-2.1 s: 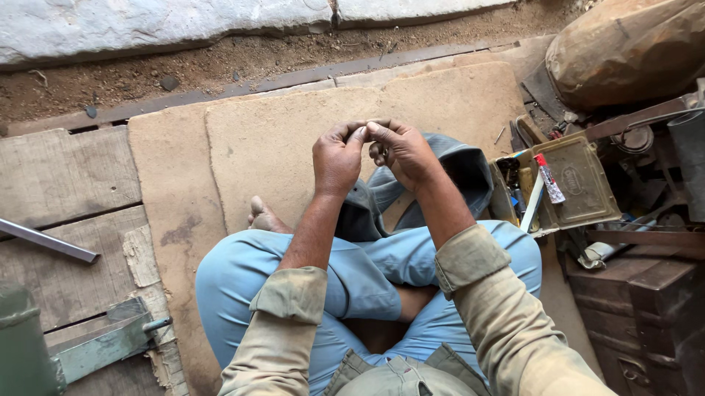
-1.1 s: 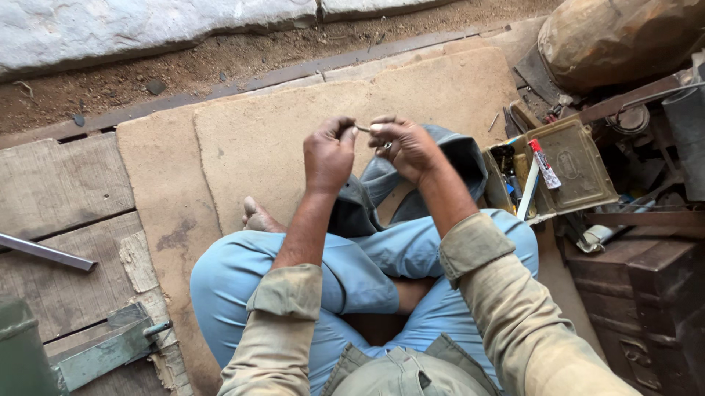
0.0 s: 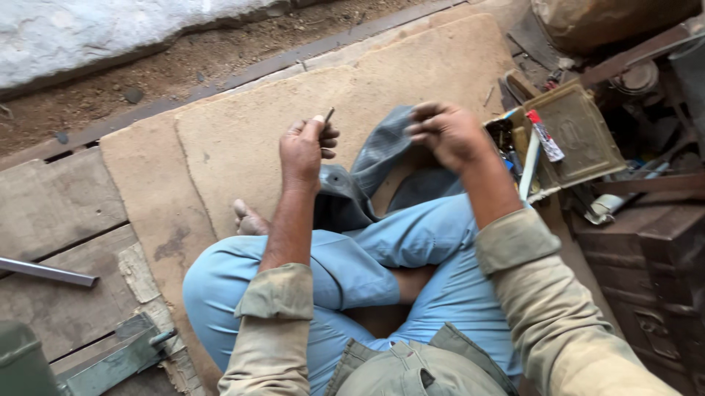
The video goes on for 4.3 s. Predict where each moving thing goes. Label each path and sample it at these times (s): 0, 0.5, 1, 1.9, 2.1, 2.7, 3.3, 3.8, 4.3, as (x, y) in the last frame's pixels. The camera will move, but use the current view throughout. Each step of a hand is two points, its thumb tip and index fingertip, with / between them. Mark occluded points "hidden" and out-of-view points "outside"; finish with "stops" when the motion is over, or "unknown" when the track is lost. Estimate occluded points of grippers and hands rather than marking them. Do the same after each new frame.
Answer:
metal valve stem: (328, 117) (329, 123) (333, 122) (318, 126) (318, 133) (324, 115) hidden hidden hidden
left hand: (318, 118)/(326, 125) (320, 124)/(334, 126) (319, 122)/(328, 128) (311, 126)/(315, 124) (309, 128)/(312, 118) (319, 113)/(316, 112) (268, 117)/(265, 116) (263, 112)/(268, 116) (278, 120)/(275, 118)
right hand: (425, 123)/(416, 110) (347, 136)/(341, 126) (505, 95)/(506, 87) (569, 150)/(569, 146) (540, 141)/(543, 135) (483, 102)/(482, 96) (457, 107)/(456, 104) (454, 114)/(456, 106) (457, 120)/(454, 117)

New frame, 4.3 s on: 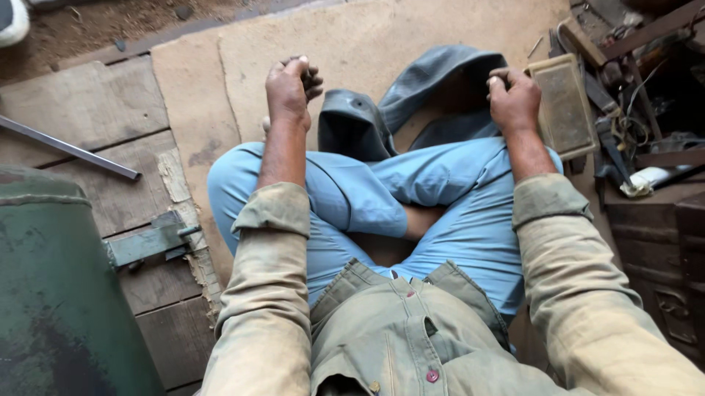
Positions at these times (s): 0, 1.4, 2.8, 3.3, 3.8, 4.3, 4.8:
gray rubber inner tube: (416, 93) (417, 110) (391, 158) stops
left hand: (303, 58)/(303, 57) (320, 118)/(314, 116) (381, 310)/(383, 304) (391, 297)/(384, 292) (378, 293)/(371, 286) (388, 263)/(384, 263) (384, 256)/(373, 250)
right hand: (495, 76)/(492, 73) (335, 203)/(332, 187) (438, 304)/(430, 294) (434, 264)/(433, 255) (425, 261)/(428, 254) (421, 260)/(422, 260) (403, 188)/(408, 183)

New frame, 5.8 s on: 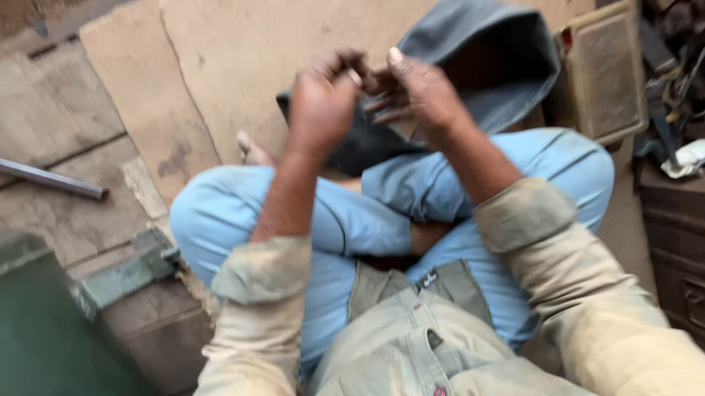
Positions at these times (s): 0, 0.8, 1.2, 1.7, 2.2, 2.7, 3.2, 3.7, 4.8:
metal valve stem: hidden hidden hidden hidden (362, 41) (382, 37) (402, 32) (421, 28) hidden
gray rubber inner tube: (452, 72) (424, 80) (419, 76) (415, 94) (408, 87) (410, 75) (412, 83) (413, 108) (409, 145)
left hand: (359, 68)/(368, 55) (293, 85)/(321, 96) (305, 88)/(328, 92) (302, 81)/(332, 83) (300, 78)/(323, 72) (301, 66)/(318, 65) (307, 82)/(323, 79) (305, 84)/(332, 80) (291, 125)/(320, 120)
right hand: (396, 53)/(374, 77) (374, 108)/(378, 103) (375, 76)/(373, 75) (380, 126)/(383, 122) (369, 58)/(371, 57) (349, 46)/(368, 86) (345, 57)/(366, 89) (414, 53)/(419, 31) (408, 38)/(400, 33)

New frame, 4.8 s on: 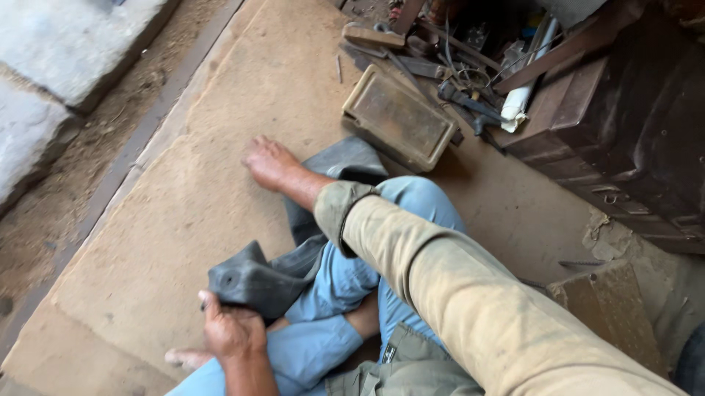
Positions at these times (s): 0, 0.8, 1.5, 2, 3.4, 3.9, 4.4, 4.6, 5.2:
gray rubber inner tube: (300, 236) (305, 212) stops
brass-handled scissors: hidden hidden hidden hidden hidden (388, 128) (420, 117) (425, 119) (423, 107)
left hand: (200, 294)/(221, 272) (248, 152)/(209, 134) (404, 102)/(373, 66) (413, 152)/(393, 129) (406, 116)/(391, 112) (367, 114)/(373, 119) (369, 151)/(358, 139) (322, 224)/(319, 220) (403, 359)/(397, 341)
right hand: (253, 167)/(248, 167) (466, 93)/(475, 77) (448, 110)/(445, 101) (428, 89)/(429, 70) (445, 99)/(454, 81) (428, 150)/(429, 132) (437, 150)/(449, 141) (449, 151)/(455, 140) (491, 151)/(489, 138)

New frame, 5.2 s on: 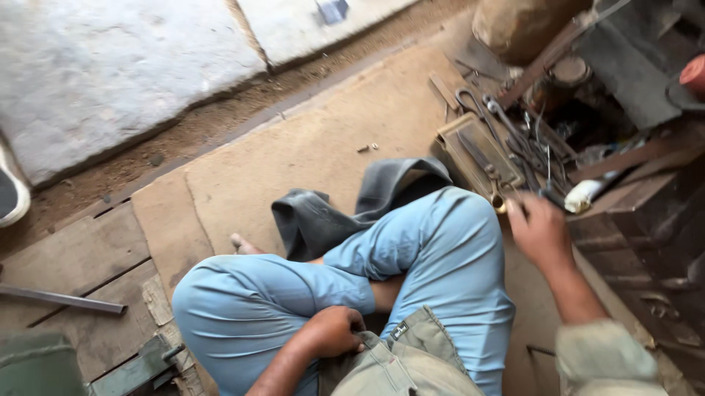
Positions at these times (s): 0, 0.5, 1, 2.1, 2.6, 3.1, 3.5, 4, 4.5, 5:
gray rubber inner tube: (358, 209) (358, 209) (358, 209) (358, 209) (358, 209) (358, 209) (358, 209) (358, 209) (327, 187) (335, 183)
left hand: (360, 346)/(361, 332) (298, 283)/(293, 273) (347, 261)/(345, 252) (355, 300)/(358, 290) (367, 271)/(367, 267) (367, 300)/(357, 304) (370, 299)/(363, 302) (246, 158)/(250, 166) (262, 186)/(277, 194) (271, 181)/(288, 181)
right hand: (512, 205)/(514, 196) (465, 252)/(465, 258) (421, 250)/(423, 254) (425, 125)/(428, 123) outside outside outside (422, 25)/(420, 8) (311, 215)/(322, 204) (326, 218)/(338, 204)

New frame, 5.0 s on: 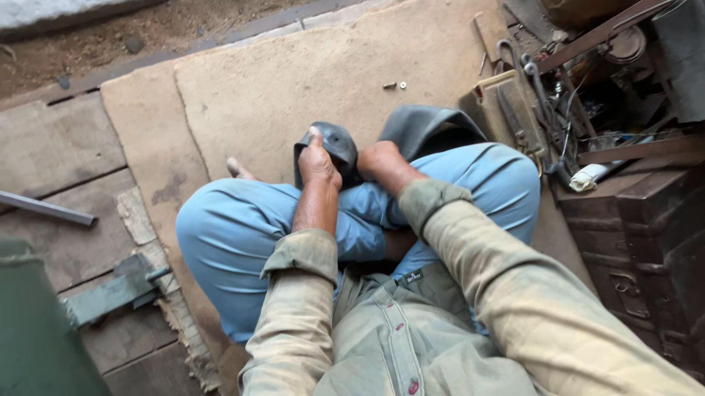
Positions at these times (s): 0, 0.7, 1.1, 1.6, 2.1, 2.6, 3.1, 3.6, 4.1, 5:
gray rubber inner tube: (380, 145) (379, 154) (391, 152) (398, 161) (400, 158) (392, 163) (392, 165) (387, 178) stops
brass-handled scissors: (520, 134) (520, 134) (520, 134) (520, 134) (520, 134) (520, 134) (520, 134) (520, 134) (520, 134) (540, 154)
dark rubber strip: hidden hidden hidden hidden hidden hidden hidden hidden (348, 126) (313, 93)
left hand: (311, 128)/(326, 132) (309, 135)/(327, 141) (317, 135)/(332, 135) (324, 136)/(338, 139) (325, 135)/(338, 137) (320, 137)/(333, 141) (321, 131)/(325, 136) (287, 97)/(295, 110) (271, 84)/(276, 89) (310, 82)/(317, 82)
right hand: (358, 180)/(370, 167) (376, 157)/(369, 152) (384, 150)/(378, 145) (408, 125)/(401, 117) (414, 121)/(410, 118) (409, 128)/(405, 123) (420, 100)/(414, 96) (428, 21)/(398, 40) (354, 124)/(373, 112) (542, 182)/(551, 174)

